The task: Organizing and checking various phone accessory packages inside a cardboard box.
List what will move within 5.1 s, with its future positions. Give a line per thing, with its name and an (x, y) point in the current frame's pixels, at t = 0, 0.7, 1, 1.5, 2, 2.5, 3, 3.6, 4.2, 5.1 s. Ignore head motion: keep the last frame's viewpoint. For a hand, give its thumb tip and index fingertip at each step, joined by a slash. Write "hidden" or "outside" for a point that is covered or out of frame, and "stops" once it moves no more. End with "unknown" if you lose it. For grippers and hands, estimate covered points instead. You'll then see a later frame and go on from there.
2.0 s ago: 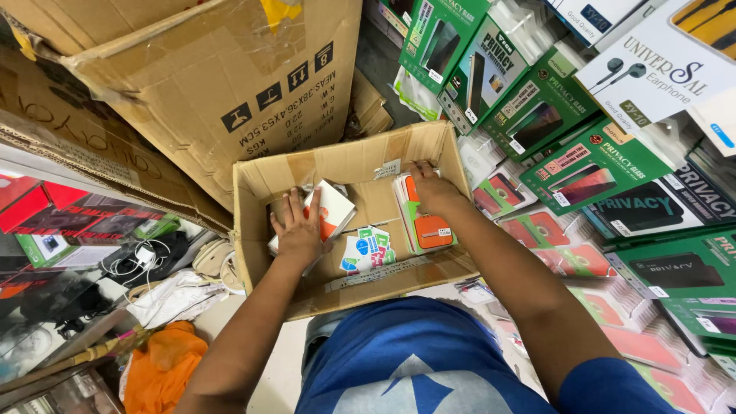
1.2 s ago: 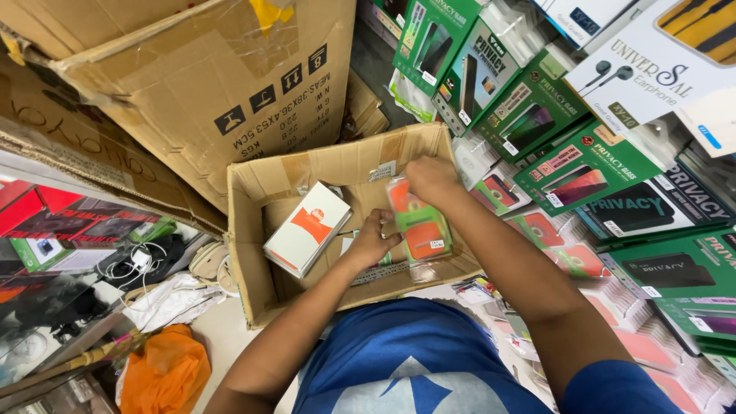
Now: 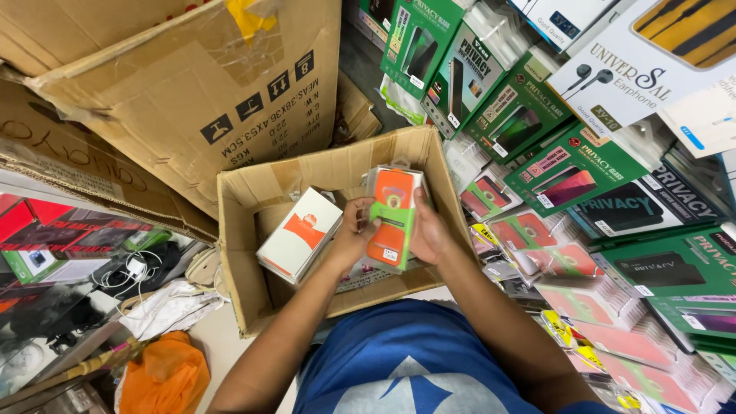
orange and white screen protector case: (392, 216) (379, 226) (369, 224) (362, 221) (361, 220) (373, 222) (356, 221) (353, 219) (360, 221) (368, 231)
left hand: (380, 222)/(376, 202) (382, 229)/(370, 190) (349, 212)/(364, 192) (339, 205)/(365, 197) (333, 203)/(363, 195) (372, 233)/(367, 201) (354, 233)/(347, 203) (350, 233)/(344, 203) (347, 211)/(343, 194) (370, 220)/(332, 198)
right hand: (421, 190)/(385, 194) (378, 213)/(379, 190) (358, 217)/(374, 186) (361, 217)/(373, 188) (371, 213)/(376, 183) (422, 208)/(408, 182) (421, 207)/(412, 181) (416, 208)/(411, 172) (395, 205)/(389, 191) (384, 214)/(375, 205)

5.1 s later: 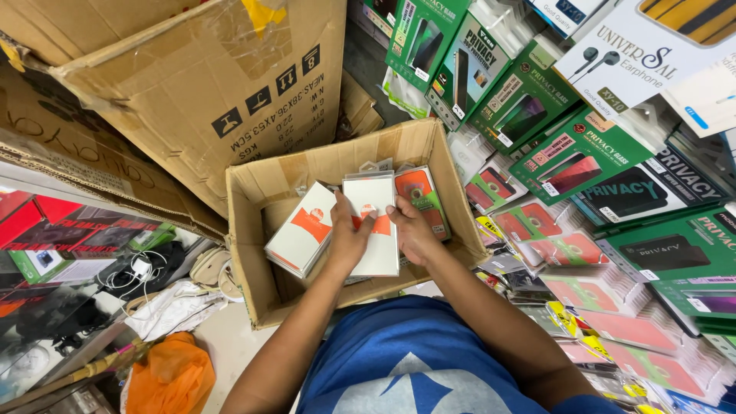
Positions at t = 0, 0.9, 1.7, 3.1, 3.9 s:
orange and white screen protector case: (371, 224) (309, 221) (304, 223) (303, 229) (303, 229)
orange and white screen protector case: (422, 205) (422, 205) (422, 205) (410, 207) (389, 217)
left hand: (373, 213)/(335, 191) (325, 253)/(315, 185) (318, 258)/(314, 193) (390, 246)/(383, 214) (403, 234)/(378, 203)
right hand: (387, 207)/(378, 198) (374, 205)/(369, 193) (343, 212)/(341, 205) (405, 209)/(408, 156) (387, 181)/(391, 183)

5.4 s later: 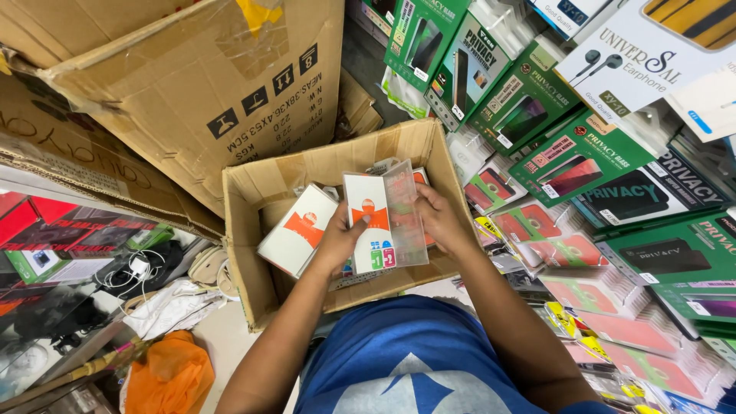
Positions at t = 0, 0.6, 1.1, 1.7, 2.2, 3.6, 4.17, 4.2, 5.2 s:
orange and white screen protector case: (375, 220) (360, 214) (368, 216) (378, 219) (363, 221) (300, 216) (304, 221) stops
left hand: (371, 220)/(368, 201) (352, 213)/(348, 197) (359, 213)/(348, 191) (369, 214)/(342, 187) (367, 216)/(327, 179) (317, 251)/(299, 178) (323, 249)/(305, 184) (323, 249)/(306, 184) (330, 249)/(303, 184)
right hand: (413, 200)/(403, 187) (428, 200)/(425, 176) (415, 205)/(412, 187) (391, 214)/(393, 196) (377, 217)/(378, 195) (397, 190)/(395, 175) (385, 210)/(387, 183) (381, 212)/(382, 186) (338, 233)/(347, 204)

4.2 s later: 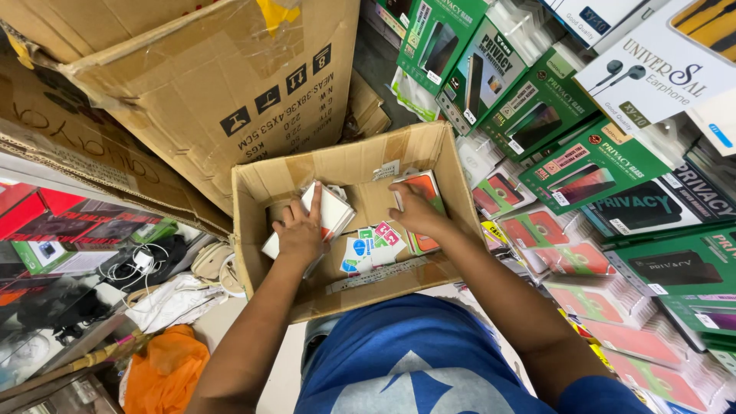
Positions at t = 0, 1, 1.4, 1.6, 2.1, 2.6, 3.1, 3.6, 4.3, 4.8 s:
orange and white screen protector case: (422, 213) (422, 213) (422, 213) (422, 213) (422, 213) (422, 213) (422, 213) (422, 213) (421, 213) (404, 204)
left hand: (331, 249)/(316, 183) (338, 249)/(313, 184) (338, 247)/(316, 182) (339, 247)/(317, 182) (336, 253)/(324, 181) (318, 260)/(338, 191) (324, 253)/(336, 187) (369, 245)/(348, 188) (395, 246)/(381, 216) (385, 218)/(380, 189)
right hand: (390, 213)/(391, 187) (346, 233)/(356, 205) (364, 217)/(367, 192) (371, 213)/(375, 190) (355, 220)/(361, 198) (354, 211)/(357, 196) (348, 220)/(359, 196) (404, 198)/(411, 164) (402, 212)/(412, 166) (423, 187)/(426, 162)

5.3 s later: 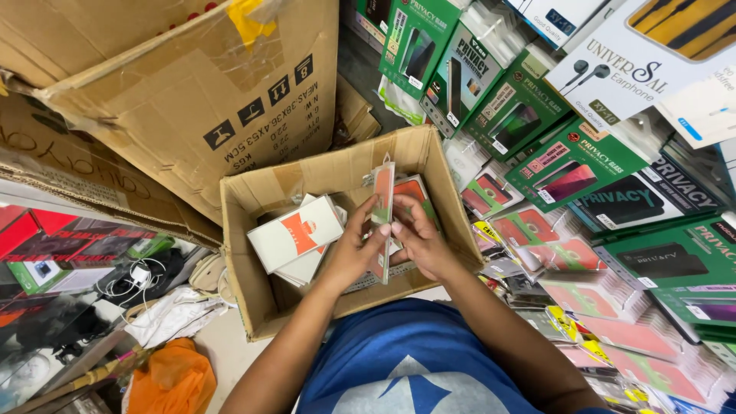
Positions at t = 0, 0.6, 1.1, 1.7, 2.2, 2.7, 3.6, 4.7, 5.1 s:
orange and white screen protector case: (384, 220) (390, 228) (383, 228) (379, 228) (375, 220) (364, 214) (378, 225) (356, 208) (300, 228)
left hand: (387, 229)/(375, 195) (395, 245)/(383, 205) (371, 232)/(377, 200) (379, 230)/(378, 210) (362, 228)/(351, 202) (353, 222)/(347, 205) (373, 231)/(342, 186) (373, 258)/(339, 189) (300, 267)/(306, 199)
right hand: (395, 222)/(393, 198) (397, 228)/(395, 200) (400, 223)/(399, 200) (403, 223)/(401, 199) (420, 225)/(419, 185) (436, 211)/(432, 183) (408, 223)/(403, 200) (374, 223)/(374, 200) (409, 216)/(409, 191)

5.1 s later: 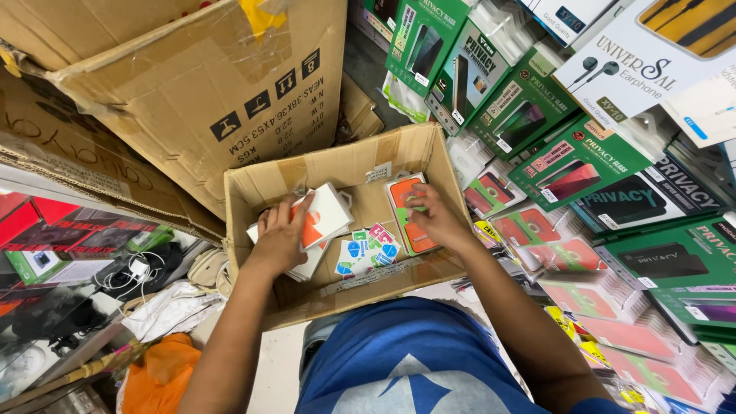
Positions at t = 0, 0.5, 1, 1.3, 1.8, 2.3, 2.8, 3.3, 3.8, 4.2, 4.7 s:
orange and white screen protector case: (413, 213) (413, 213) (413, 213) (413, 213) (411, 214) (415, 208) (419, 207) (414, 198) (407, 203) (396, 213) (398, 210)
left hand: (303, 262)/(310, 194) (305, 262)/(308, 195) (312, 259)/(303, 189) (348, 242)/(319, 191) (389, 250)/(373, 209) (400, 221)/(393, 212) (398, 216)/(393, 208) (382, 215)/(374, 184) (400, 224)/(385, 187) (376, 230)/(383, 195) (382, 232)/(382, 197)
right hand: (412, 213)/(413, 188) (415, 209)/(422, 180) (409, 220)/(406, 169) (412, 224)/(404, 167) (418, 181)/(410, 173) (410, 198)/(410, 163) (402, 197)/(411, 166) (430, 193)/(396, 193) (403, 207)/(395, 186) (385, 220)/(394, 188) (400, 208)/(400, 186)

